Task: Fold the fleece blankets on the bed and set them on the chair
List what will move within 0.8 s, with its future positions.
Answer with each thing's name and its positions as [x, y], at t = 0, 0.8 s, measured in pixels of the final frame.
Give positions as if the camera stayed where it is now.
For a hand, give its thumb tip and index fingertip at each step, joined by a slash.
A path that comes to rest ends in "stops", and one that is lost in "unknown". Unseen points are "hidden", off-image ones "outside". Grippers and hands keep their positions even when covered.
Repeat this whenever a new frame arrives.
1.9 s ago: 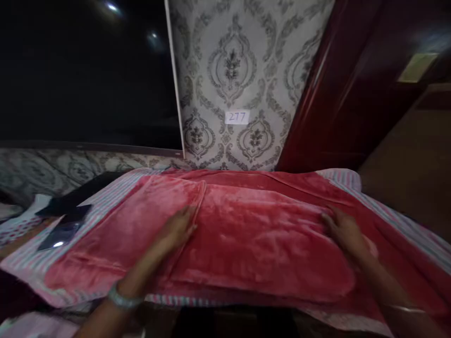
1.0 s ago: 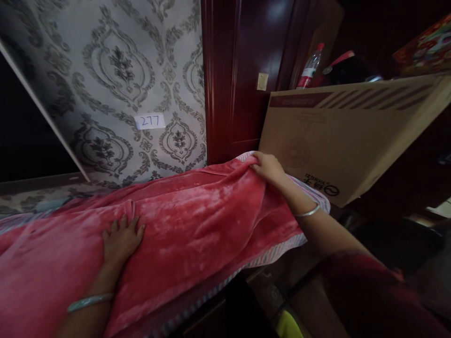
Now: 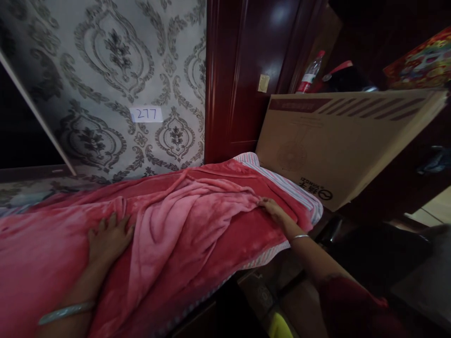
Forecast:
right hand: [253, 200]/[258, 203] [263, 194]/[269, 201]

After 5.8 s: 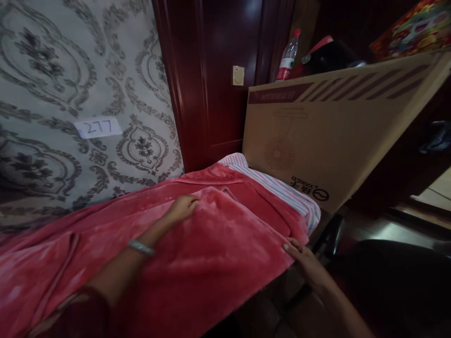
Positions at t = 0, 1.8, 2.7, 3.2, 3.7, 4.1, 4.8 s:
pink-red fleece blanket: [141, 277] [202, 239] [199, 237] [184, 252] [168, 272] [158, 279] [157, 278]
left hand: [199, 201]/[203, 203] [222, 177]/[224, 178] [218, 170]/[217, 172] [213, 183]/[211, 185] [181, 194]/[180, 195] [188, 196]/[185, 197] [182, 195]/[181, 195]
right hand: [282, 243]/[280, 243] [281, 249]/[279, 241] [283, 246]/[286, 254] [284, 241]/[284, 244] [288, 237]/[291, 240] [283, 245]/[286, 249] [282, 242]/[284, 246]

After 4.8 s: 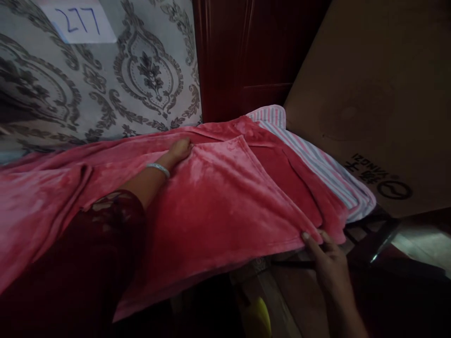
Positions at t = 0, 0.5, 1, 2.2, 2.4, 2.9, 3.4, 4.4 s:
pink-red fleece blanket: [155, 225] [117, 229] [120, 234] [124, 233] [127, 242] [143, 228] [173, 211] [193, 192]
left hand: [191, 146]/[191, 147] [137, 163]/[135, 166] [130, 161]/[131, 167] [176, 171]/[179, 158] [202, 198]/[212, 183] [221, 172]/[226, 164] [226, 144]/[222, 145] unknown
right hand: [303, 231]/[302, 232] [280, 194]/[280, 193] [246, 155]/[247, 157] [277, 185]/[271, 188] [287, 200]/[283, 195] [303, 211]/[292, 218] [296, 211]/[305, 225] [293, 216]/[293, 209]

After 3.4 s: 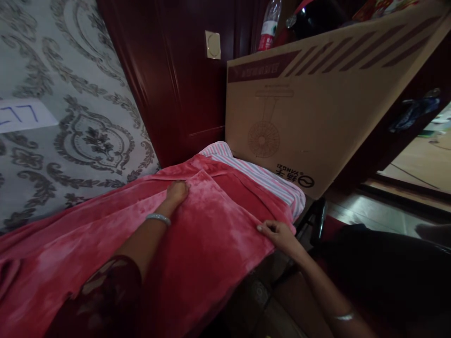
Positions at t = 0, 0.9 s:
pink-red fleece blanket: [144, 277] [165, 244]
right hand: [255, 226]/[269, 235] [257, 230]/[258, 224]

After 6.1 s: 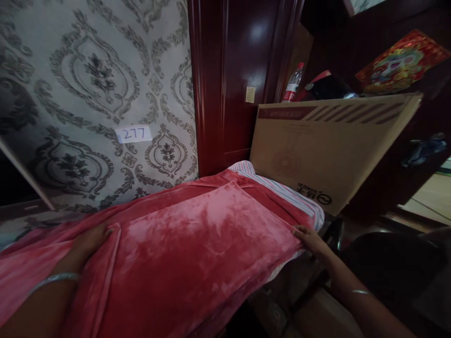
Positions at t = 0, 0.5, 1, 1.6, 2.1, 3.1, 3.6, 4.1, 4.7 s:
pink-red fleece blanket: hidden [126, 289] [115, 310] [87, 332] [81, 334] [89, 322] [85, 325] [78, 337] [97, 329]

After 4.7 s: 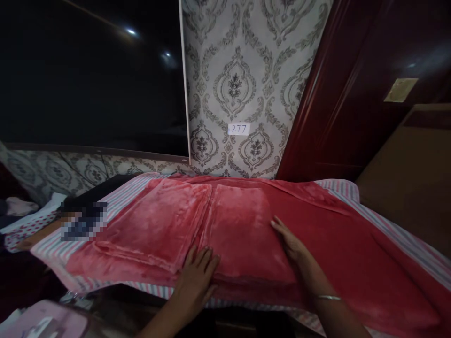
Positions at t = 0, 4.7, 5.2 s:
pink-red fleece blanket: [197, 228] [222, 235] [223, 237]
left hand: [208, 285]/[220, 257] [171, 211]/[168, 208] [165, 229]/[156, 215]
right hand: [270, 221]/[268, 216] [220, 264]/[217, 238] [222, 266]/[216, 243]

